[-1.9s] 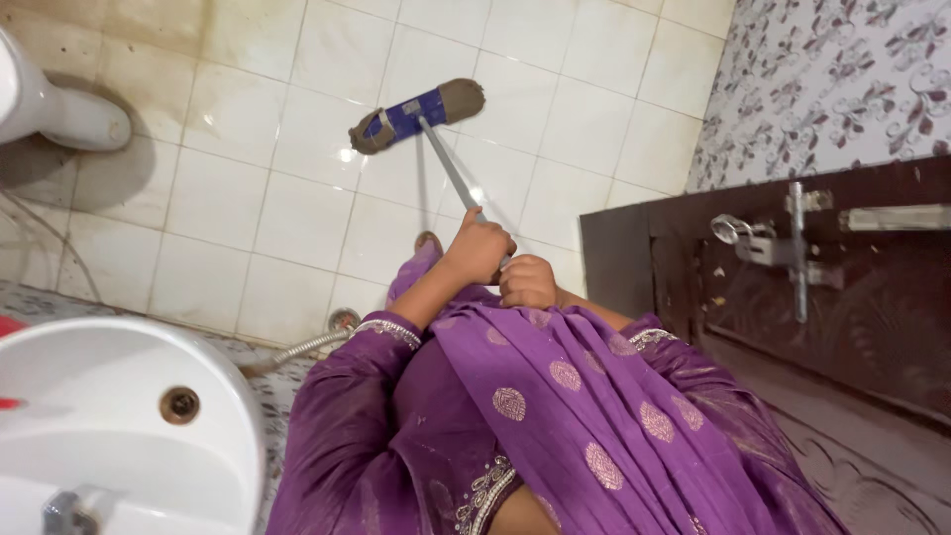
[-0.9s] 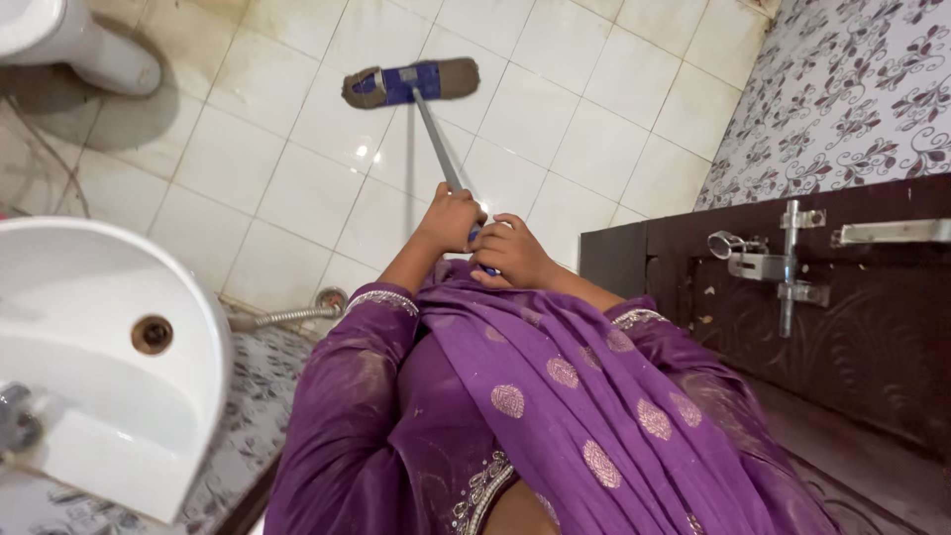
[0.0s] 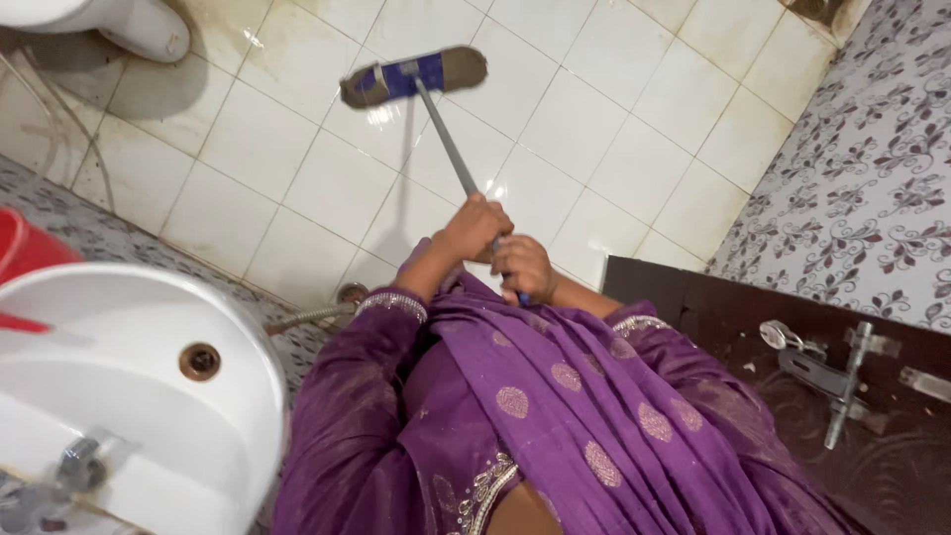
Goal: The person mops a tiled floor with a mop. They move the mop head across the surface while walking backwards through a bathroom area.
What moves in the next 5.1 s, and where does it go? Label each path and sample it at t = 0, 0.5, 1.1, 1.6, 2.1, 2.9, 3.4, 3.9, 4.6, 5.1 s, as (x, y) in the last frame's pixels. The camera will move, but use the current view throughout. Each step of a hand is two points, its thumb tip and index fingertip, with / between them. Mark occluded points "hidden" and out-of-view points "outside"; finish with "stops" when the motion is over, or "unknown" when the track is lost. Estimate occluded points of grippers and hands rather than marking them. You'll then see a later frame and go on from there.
flat mop with blue head and grey handle: (449, 143) (412, 64) (469, 242) (411, 180) (354, 77) (583, 215) (566, 80) outside (596, 157) (650, 18)
left hand: (498, 253)/(504, 237) (441, 190)/(448, 176) (523, 287)/(520, 285) (473, 254)/(479, 250) (408, 172)/(408, 138) (598, 289)/(611, 273) (580, 194)/(587, 189) (522, 73)/(544, 41) (563, 264)/(596, 253) (609, 131)/(619, 138)
right hand: (498, 291)/(503, 281) (460, 233)/(448, 211) (537, 360)/(535, 353) (492, 310)/(494, 301) (429, 191)/(422, 189) (611, 329)/(615, 325) (578, 222)/(587, 222) (553, 66)/(547, 66) (557, 281)/(565, 278) (598, 151)/(602, 146)

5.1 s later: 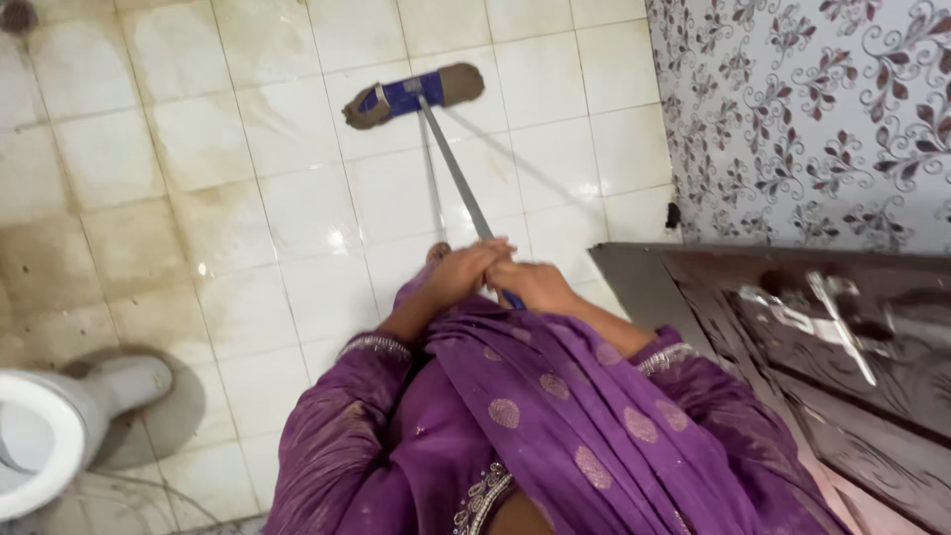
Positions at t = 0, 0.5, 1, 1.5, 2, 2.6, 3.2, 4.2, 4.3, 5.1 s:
flat mop with blue head and grey handle: (453, 168) (424, 35) (504, 182) (548, 250) (524, 33) (537, 80) (590, 266) (601, 93) (597, 124) (576, 240)
left hand: (496, 260)/(509, 251) (437, 140)/(455, 104) (525, 290)/(550, 254) (569, 365)/(596, 340) (533, 123)/(541, 130) (516, 203)/(547, 177) (564, 381)/(587, 375) (556, 215)/(576, 200) (554, 247)/(574, 231) (559, 361)/(577, 361)
right hand: (499, 301)/(499, 291) (465, 142)/(450, 139) (538, 292)/(530, 286) (570, 389)/(573, 381) (527, 156)/(519, 150) (541, 208)/(527, 205) (569, 395)/(562, 383) (567, 216)/(563, 213) (567, 253)/(562, 247) (559, 377)/(555, 374)

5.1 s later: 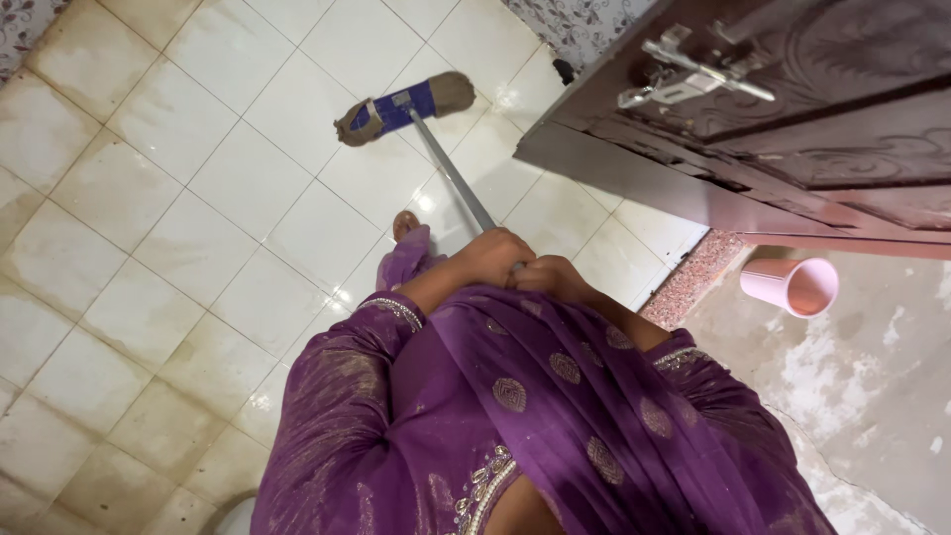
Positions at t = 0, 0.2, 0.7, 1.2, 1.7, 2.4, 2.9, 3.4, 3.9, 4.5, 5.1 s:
flat mop with blue head and grey handle: (450, 169) (427, 123) (382, 56) (438, 187) (411, 174) (307, 35) (356, 116) (390, 196) (295, 109) (297, 110) (376, 205)
left hand: (516, 278)/(531, 266) (497, 233)/(508, 226) (422, 170)/(424, 148) (497, 265)/(495, 253) (489, 272)/(485, 260) (380, 148)/(371, 143) (429, 205)/(422, 194) (472, 271)/(468, 248) (381, 183)/(378, 178) (390, 192)/(388, 185) (494, 230)/(478, 233)
right hand: (522, 290)/(517, 291) (499, 255)/(502, 252) (419, 199)/(418, 175) (502, 306)/(509, 287) (487, 288)/(489, 289) (369, 192)/(362, 164) (429, 216)/(431, 198) (475, 268)/(464, 263) (390, 198)/(388, 180) (395, 210)/(396, 184) (507, 242)/(490, 213)

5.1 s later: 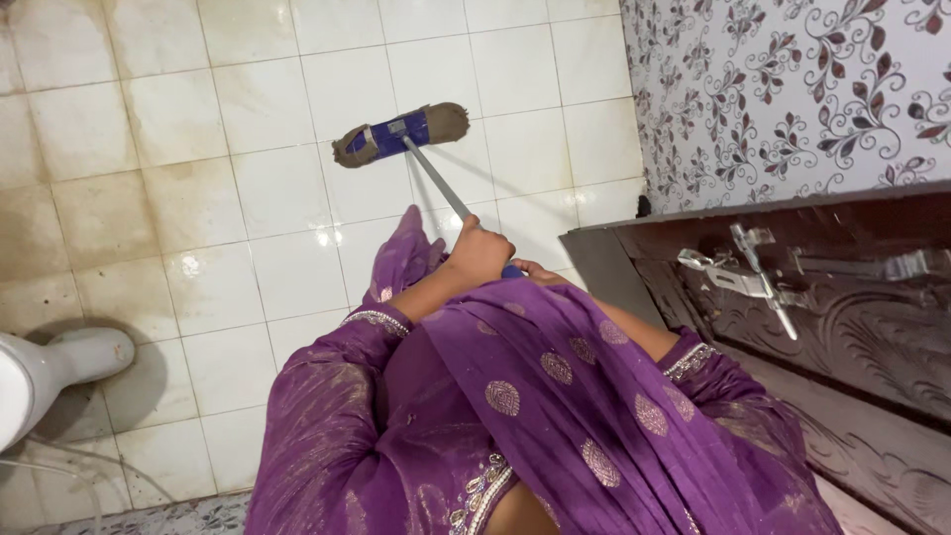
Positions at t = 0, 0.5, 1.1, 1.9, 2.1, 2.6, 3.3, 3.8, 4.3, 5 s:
flat mop with blue head and grey handle: (438, 181) (385, 104) (354, 64) (387, 192) (360, 169) (262, 65) (408, 181) (462, 183) (414, 10) (481, 148)
left hand: (512, 272)/(498, 265) (450, 193)/(442, 193) (406, 170)/(406, 165) (475, 266)/(465, 261) (443, 246)/(434, 242) (336, 145)/(332, 126) (472, 213)/(476, 219) (513, 241)/(501, 244) (431, 63)/(432, 76) (524, 230)/(516, 234)
right hand: (510, 292)/(514, 260) (448, 219)/(453, 193) (400, 195)/(410, 168) (485, 282)/(481, 255) (454, 270)/(453, 243) (336, 163)/(338, 152) (478, 248)/(485, 234) (511, 281)/(513, 270) (427, 90)/(433, 90) (506, 237)/(508, 238)

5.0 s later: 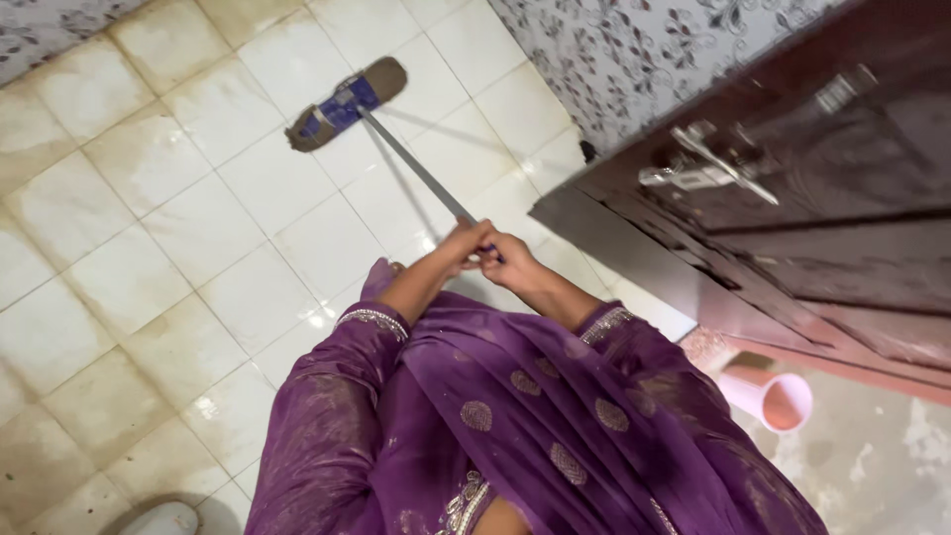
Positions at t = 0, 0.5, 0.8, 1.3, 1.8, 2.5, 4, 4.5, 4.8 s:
flat mop with blue head and grey handle: (419, 171) (531, 233) (505, 164) (454, 47) (513, 164) (538, 212) (491, 257) (451, 106) (445, 94)
left hand: (494, 224)/(489, 231) (617, 315)/(571, 305) (571, 243)/(531, 234) (485, 123)/(470, 123) (543, 247)/(538, 251) (537, 284)/(532, 288) (531, 326)/(531, 335) (478, 172)/(472, 174) (467, 161)/(457, 157)
right hand: (481, 239)/(483, 238) (600, 326)/(594, 330) (559, 254)/(559, 248) (478, 124)/(484, 116) (534, 259)/(533, 248) (515, 313)/(525, 300) (510, 366)/(508, 356) (465, 200)/(474, 195) (453, 195)/(457, 191)

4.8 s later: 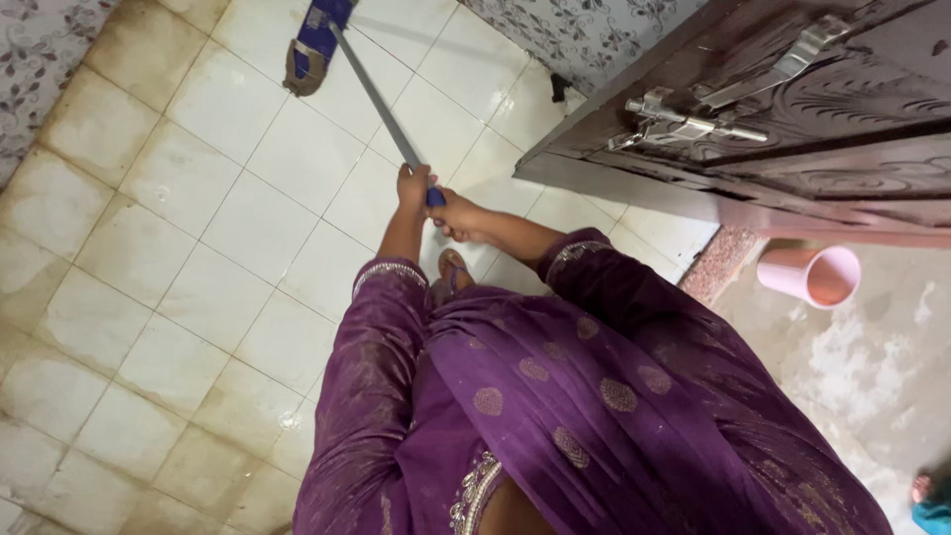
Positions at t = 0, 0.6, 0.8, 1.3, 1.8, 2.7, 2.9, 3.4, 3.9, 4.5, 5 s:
flat mop with blue head and grey handle: (379, 104) (506, 245) (526, 275) (440, 197) (408, 164) (567, 321) (536, 306) (445, 257) (531, 293) (701, 380) (640, 357)
left hand: (429, 163)/(418, 158) (558, 260)/(549, 242) (596, 303)/(603, 308) (515, 233)/(514, 244) (476, 212)/(478, 213) (638, 344)/(637, 332) (618, 332)/(614, 327) (501, 285)/(505, 272) (592, 320)/(585, 301) (752, 399)/(757, 386) (702, 382)/(698, 372)
right hand: (425, 213)/(428, 204) (598, 324)/(588, 317) (610, 335)/(599, 328) (530, 275)/(519, 262) (494, 249)/(483, 215) (669, 374)/(642, 344) (650, 365)/(625, 341) (531, 317)/(513, 292) (618, 343)/(603, 322) (801, 437)/(785, 415) (741, 419)/(733, 409)

